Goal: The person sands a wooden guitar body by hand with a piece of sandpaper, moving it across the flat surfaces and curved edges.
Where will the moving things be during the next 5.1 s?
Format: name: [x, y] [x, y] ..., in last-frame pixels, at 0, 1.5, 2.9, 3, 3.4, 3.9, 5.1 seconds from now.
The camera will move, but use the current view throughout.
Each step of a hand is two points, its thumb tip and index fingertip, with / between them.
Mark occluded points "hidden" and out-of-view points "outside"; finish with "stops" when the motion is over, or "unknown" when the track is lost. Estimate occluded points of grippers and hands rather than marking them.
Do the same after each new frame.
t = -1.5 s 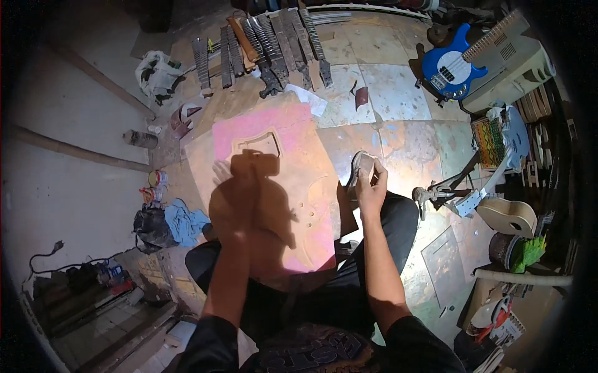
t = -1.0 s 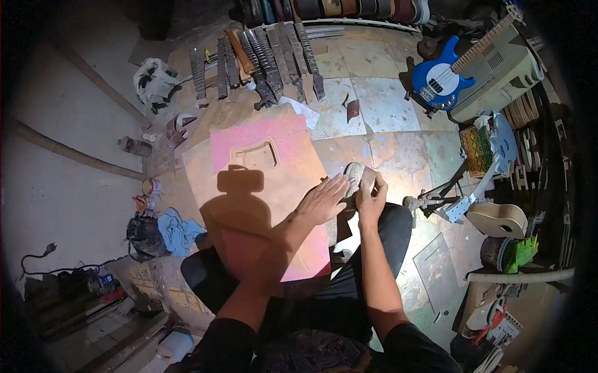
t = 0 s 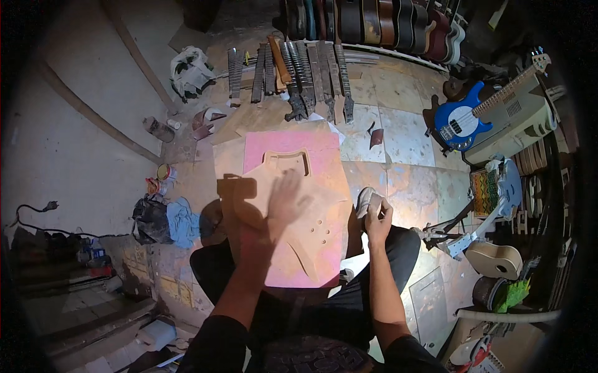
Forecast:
sandpaper sanding block: [375, 202] [346, 228] [337, 173] [332, 176] [309, 167] [309, 185] [300, 170]
left hand: [312, 199]/[301, 173] [276, 181]/[258, 170] [267, 249]/[251, 250] [272, 243]/[252, 243] [287, 208]/[263, 194] [291, 210]/[265, 194] [285, 208]/[266, 193]
right hand: [372, 206]/[382, 200] [351, 221]/[351, 217] [338, 181]/[344, 166] [328, 185]/[331, 171] [306, 175]/[309, 167] [306, 190]/[308, 181] [300, 182]/[301, 170]

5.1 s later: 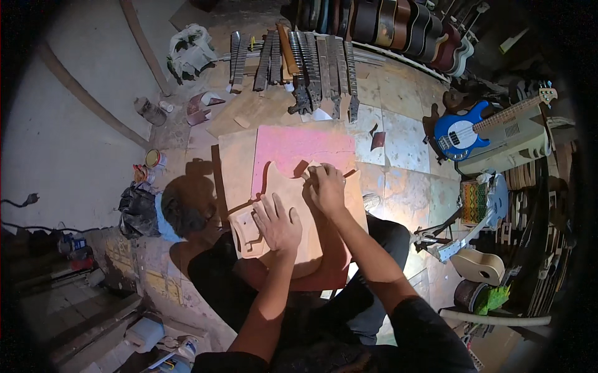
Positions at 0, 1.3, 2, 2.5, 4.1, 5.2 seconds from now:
sandpaper sanding block: [312, 172] [320, 207] [320, 214] [360, 179] [303, 239] [316, 254]
left hand: [293, 210]/[273, 194] [270, 209]/[257, 194] [282, 203]/[256, 194] stops
right hand: [311, 184]/[312, 171] [320, 221]/[322, 206] [320, 226]/[324, 218] [353, 189]/[358, 182] [311, 234]/[312, 222] [318, 258]/[318, 251]

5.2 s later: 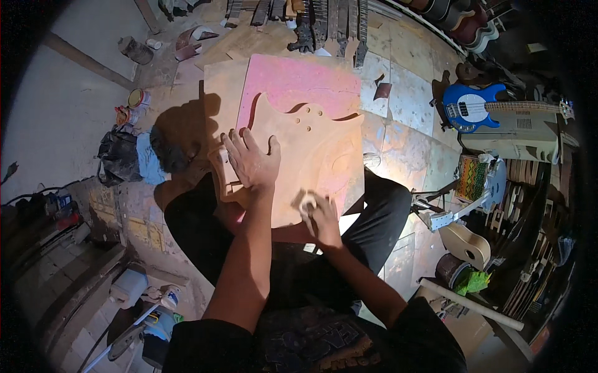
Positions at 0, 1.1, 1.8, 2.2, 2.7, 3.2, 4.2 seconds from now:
sandpaper sanding block: [305, 202] [301, 200] [313, 174] [322, 158] [327, 148] [345, 138] [368, 127]
right hand: [306, 208]/[307, 199] [301, 203]/[304, 193] [312, 182]/[316, 174] [320, 164]/[328, 157] [325, 160]/[330, 149] [331, 153]/[336, 145] [356, 133]/[362, 134]

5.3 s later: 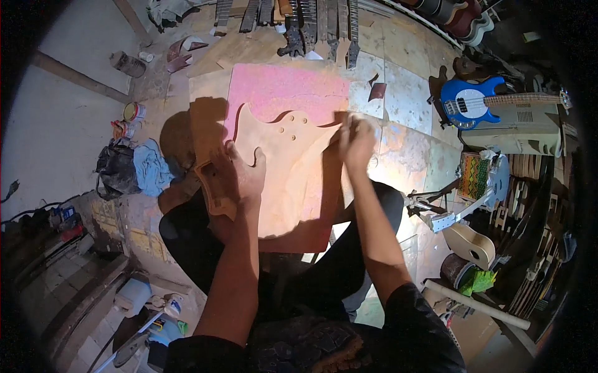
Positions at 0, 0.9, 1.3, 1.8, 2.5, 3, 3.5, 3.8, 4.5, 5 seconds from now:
sandpaper sanding block: [351, 123] [281, 204] [283, 184] [295, 209] [304, 188] [300, 216] [307, 180] [305, 201] [302, 213] [313, 159]
right hand: [338, 129]/[344, 124] [288, 210]/[284, 198] [286, 208]/[283, 196] [295, 215]/[297, 204] [301, 204]/[307, 194] [300, 222]/[305, 211] [307, 197]/[311, 184] [302, 207]/[311, 197] [298, 216]/[306, 204] [305, 175]/[316, 165]

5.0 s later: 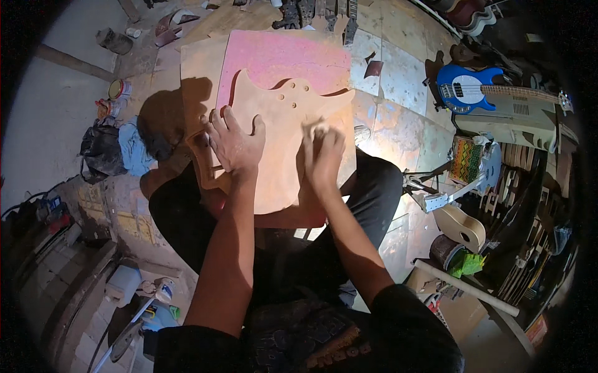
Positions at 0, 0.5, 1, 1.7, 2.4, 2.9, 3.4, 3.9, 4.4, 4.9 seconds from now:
sandpaper sanding block: [316, 131] [340, 109] [329, 116] [338, 101] [363, 124] [365, 117] [369, 117] [364, 121] [345, 148] [335, 151]
left hand: [255, 119]/[226, 108] [255, 122]/[226, 110] [254, 121]/[223, 109] [254, 119]/[227, 106] [267, 157]/[258, 132] [284, 179]/[303, 169] [320, 61]/[321, 41] [287, 212]/[297, 192] [288, 192]/[278, 160] [282, 199]/[280, 166]
right hand: [306, 146]/[319, 137] [322, 121]/[335, 119] [329, 117]/[342, 113] [337, 108]/[345, 103] [361, 123]/[368, 121] [363, 120]/[370, 118] [367, 121]/[370, 120] [359, 126]/[366, 122] [342, 152]/[350, 145] [332, 156]/[343, 149]

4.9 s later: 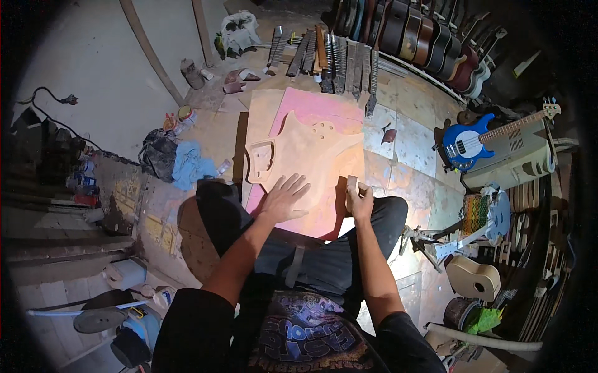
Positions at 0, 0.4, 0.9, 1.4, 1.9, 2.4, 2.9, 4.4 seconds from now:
sandpaper sanding block: [352, 185] [349, 184] [346, 185] [345, 185] [291, 202] [328, 132] [359, 123] [299, 140]
left hand: [306, 213]/[309, 184] [295, 214]/[299, 180] [312, 209]/[300, 180] [309, 193]/[295, 171] [270, 166]/[263, 153] [270, 170]/[265, 161] [270, 167]/[269, 159] [253, 157]/[250, 153]
right hand: [350, 187]/[359, 184] [348, 186]/[357, 184] [345, 187]/[355, 184] [343, 188]/[353, 185] [293, 214]/[287, 202] [324, 144]/[329, 142] [350, 132]/[354, 133] [302, 153]/[301, 142]

